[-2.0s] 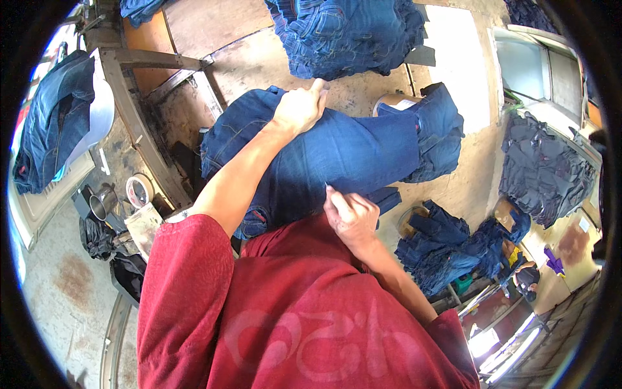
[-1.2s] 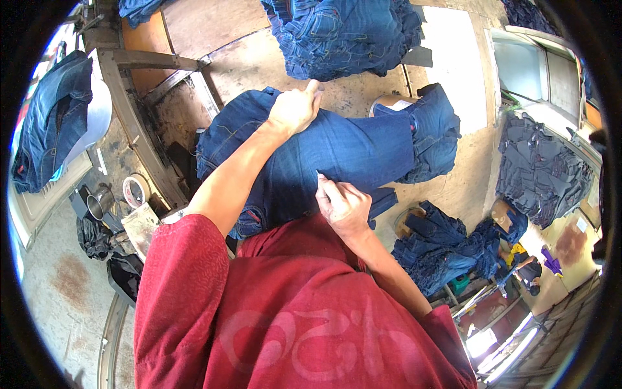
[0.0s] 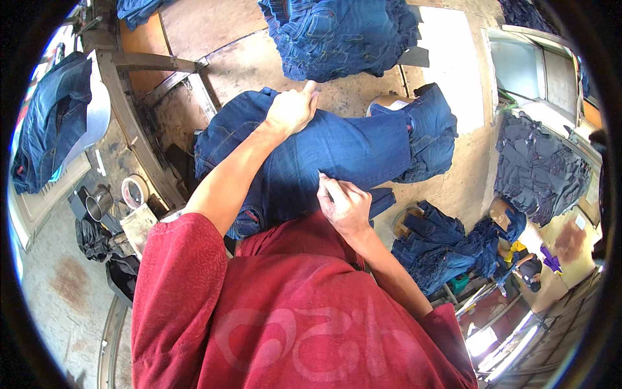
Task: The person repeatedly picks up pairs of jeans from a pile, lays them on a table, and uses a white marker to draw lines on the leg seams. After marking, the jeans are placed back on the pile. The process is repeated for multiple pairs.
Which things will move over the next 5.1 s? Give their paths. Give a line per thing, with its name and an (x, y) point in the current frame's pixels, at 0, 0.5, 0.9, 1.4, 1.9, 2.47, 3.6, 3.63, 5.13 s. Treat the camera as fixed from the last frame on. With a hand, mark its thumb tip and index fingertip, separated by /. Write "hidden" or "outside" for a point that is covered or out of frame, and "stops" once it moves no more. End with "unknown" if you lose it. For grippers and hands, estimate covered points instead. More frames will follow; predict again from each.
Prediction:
blue jeans: (305, 160) (306, 156) (300, 152) (292, 148) (289, 143) (295, 148) (301, 150) (303, 150) (360, 133)
white marker: (324, 177) (348, 167) (349, 163) (336, 169) (334, 166) (338, 176) (347, 203) (344, 209) hidden
left hand: (315, 96)/(312, 89) (298, 125)/(287, 123) (295, 186)/(291, 184) (243, 204)/(215, 206) (288, 190)/(289, 183) (310, 198)/(306, 188) (301, 225)/(303, 203) (301, 226)/(303, 204) (329, 144)/(306, 123)
right hand: (324, 182)/(325, 183) (333, 173)/(345, 162) (346, 160)/(352, 160) (331, 173)/(335, 168) (329, 170)/(334, 167) (335, 181)/(339, 177) (348, 206)/(354, 201) (346, 212)/(353, 207) (481, 136)/(476, 145)

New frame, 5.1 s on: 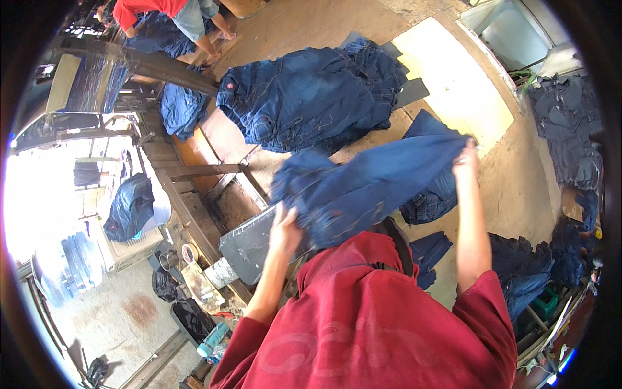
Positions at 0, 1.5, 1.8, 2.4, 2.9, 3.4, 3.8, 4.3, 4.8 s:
blue jeans: (355, 190) (302, 107) stops
blue jeans: (431, 194) (433, 155) (428, 148) (299, 220) (304, 219) (319, 205) (335, 192) (291, 219) (285, 210)
white marker: hidden (444, 164) (435, 181) (405, 196) (385, 205) (441, 166) (497, 143) (267, 251) (428, 117)
left hand: (291, 208)/(284, 197) (399, 201)/(394, 192) (409, 159)/(415, 165) (232, 233)/(243, 226) (252, 241)/(245, 235) (305, 232)/(294, 208) (372, 223)/(366, 188) (385, 225)/(379, 198) (308, 232)/(285, 204)
right hand: (471, 136)/(469, 148) (432, 173)/(443, 165) (413, 187)/(430, 178) (293, 281)/(301, 271) (385, 181)/(376, 191) (423, 152)/(428, 157) (466, 122)/(478, 136) (274, 245)/(270, 242) (395, 127)/(415, 120)

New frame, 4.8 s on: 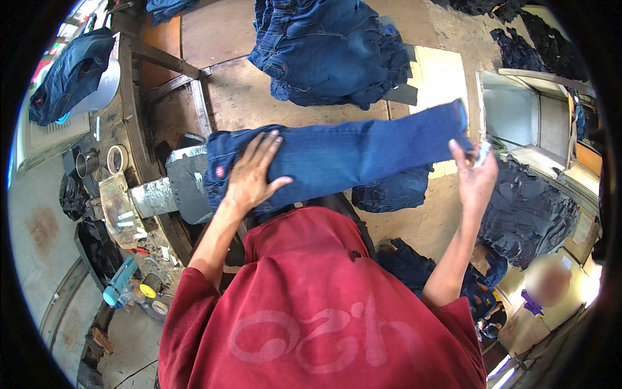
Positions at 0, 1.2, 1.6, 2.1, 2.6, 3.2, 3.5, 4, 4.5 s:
blue jeans: (335, 158) (274, 167) (277, 168) (279, 168) (277, 170) (279, 170) (280, 170) (280, 171) (287, 169)
white marker: (483, 154) (302, 144) (307, 164) (304, 168) (305, 158) (309, 159) (309, 155) (311, 159) (352, 166)
left hand: (287, 181)/(276, 139) (337, 125)/(317, 124) (336, 121)/(317, 124) (334, 120)/(316, 125) (334, 119)/(316, 125) (334, 118)/(316, 124) (335, 117)/(317, 124) (334, 118)/(316, 124) (332, 119)/(311, 121)
right hand: (455, 140)/(468, 145) (300, 155)/(303, 145) (304, 171)/(307, 163) (305, 171)/(306, 162) (305, 165)/(305, 163) (309, 164)/(309, 160) (310, 162)/(309, 159) (310, 162)/(311, 161) (348, 171)/(352, 169)

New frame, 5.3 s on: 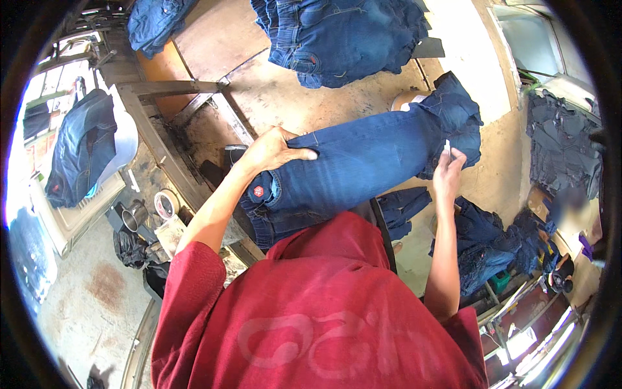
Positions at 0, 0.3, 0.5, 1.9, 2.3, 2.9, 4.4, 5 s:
blue jeans: (340, 170) (329, 168) (326, 164) (329, 164) (329, 162) (332, 161) (331, 169) (332, 168)
white marker: (447, 150) (308, 172) (306, 168) (307, 161) (307, 160) (310, 162) (313, 177) (313, 170)
left hand: (312, 155)/(306, 145) (305, 156)/(306, 147) (303, 153)/(305, 142) (304, 151)/(304, 141) (303, 150)/(305, 141) (304, 149)/(304, 141) stops
right hand: (439, 145)/(439, 149) (313, 182)/(312, 171) (308, 177)/(307, 167) (308, 172)/(308, 170) (307, 169)/(308, 166) (310, 171)/(311, 169) (315, 184)/(313, 180) (314, 180)/(313, 175)

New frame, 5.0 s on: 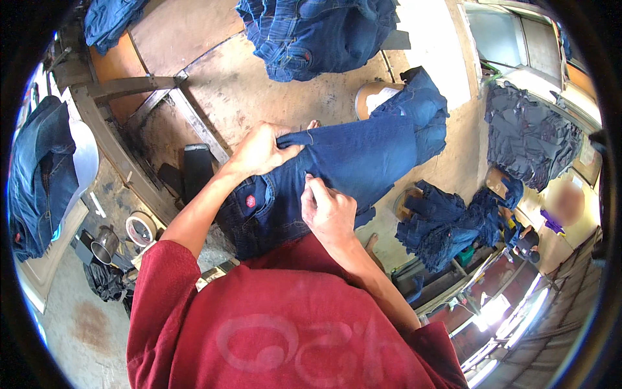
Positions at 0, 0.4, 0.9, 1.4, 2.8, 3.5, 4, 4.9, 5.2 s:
blue jeans: (325, 173) (325, 174) (325, 171) (325, 173) (333, 180) (330, 183) (329, 181) (329, 192) (325, 188)
white marker: (309, 178) (310, 180) (314, 177) (314, 179) (388, 193) (364, 225) (345, 237) (340, 223) (342, 225)
left hand: (295, 149)/(293, 144) (297, 149)/(294, 144) (295, 149)/(293, 144) (296, 149)/(294, 142) (286, 216)/(297, 199) (287, 232)/(298, 223) (284, 232)/(292, 226) (293, 239)/(303, 228) (293, 237)/(305, 220)
right hand: (311, 188)/(309, 183) (312, 188)/(312, 185) (313, 187)/(313, 183) (315, 185)/(316, 187) (385, 196)/(384, 189) (359, 226)/(363, 222) (344, 236)/(351, 237) (344, 227)/(348, 223) (343, 231)/(346, 225)

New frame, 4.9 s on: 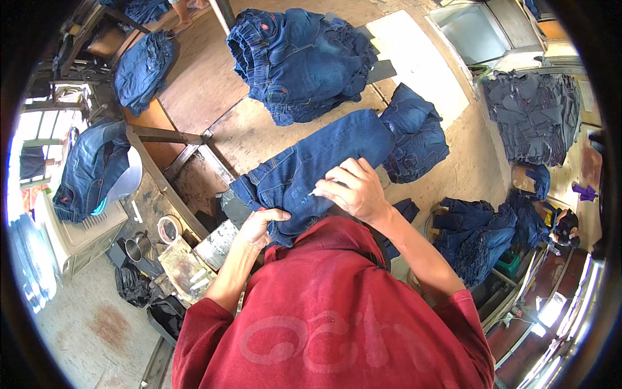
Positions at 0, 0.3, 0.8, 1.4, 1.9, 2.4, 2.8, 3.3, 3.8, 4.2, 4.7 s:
blue jeans: (309, 175) (306, 174) (301, 172) (300, 175) (300, 174) (301, 174) (303, 175) (315, 169) (327, 162) (336, 155) (336, 151)
white marker: (317, 193) (316, 191) (309, 185) (309, 180) (306, 182) (307, 180) (310, 182) (360, 125) (368, 138) (375, 139) (375, 156)
left hand: (285, 217)/(293, 209) (286, 217)/(297, 206) (288, 214)/(294, 197) (290, 218)/(298, 198) (290, 217)/(297, 199) (289, 218)/(295, 198) (288, 219)/(292, 197) (283, 160)/(278, 158) (343, 194)/(332, 187) (350, 170)/(340, 166) (344, 171)/(336, 162)
right hand: (321, 197)/(322, 191) (319, 197)/(319, 190) (311, 186)/(312, 178) (310, 187)/(311, 178) (307, 187)/(309, 178) (310, 185)/(312, 176) (311, 186)/(314, 178) (357, 125)/(356, 130) (370, 135)/(362, 137) (367, 147)/(365, 146) (362, 155)/(363, 162)

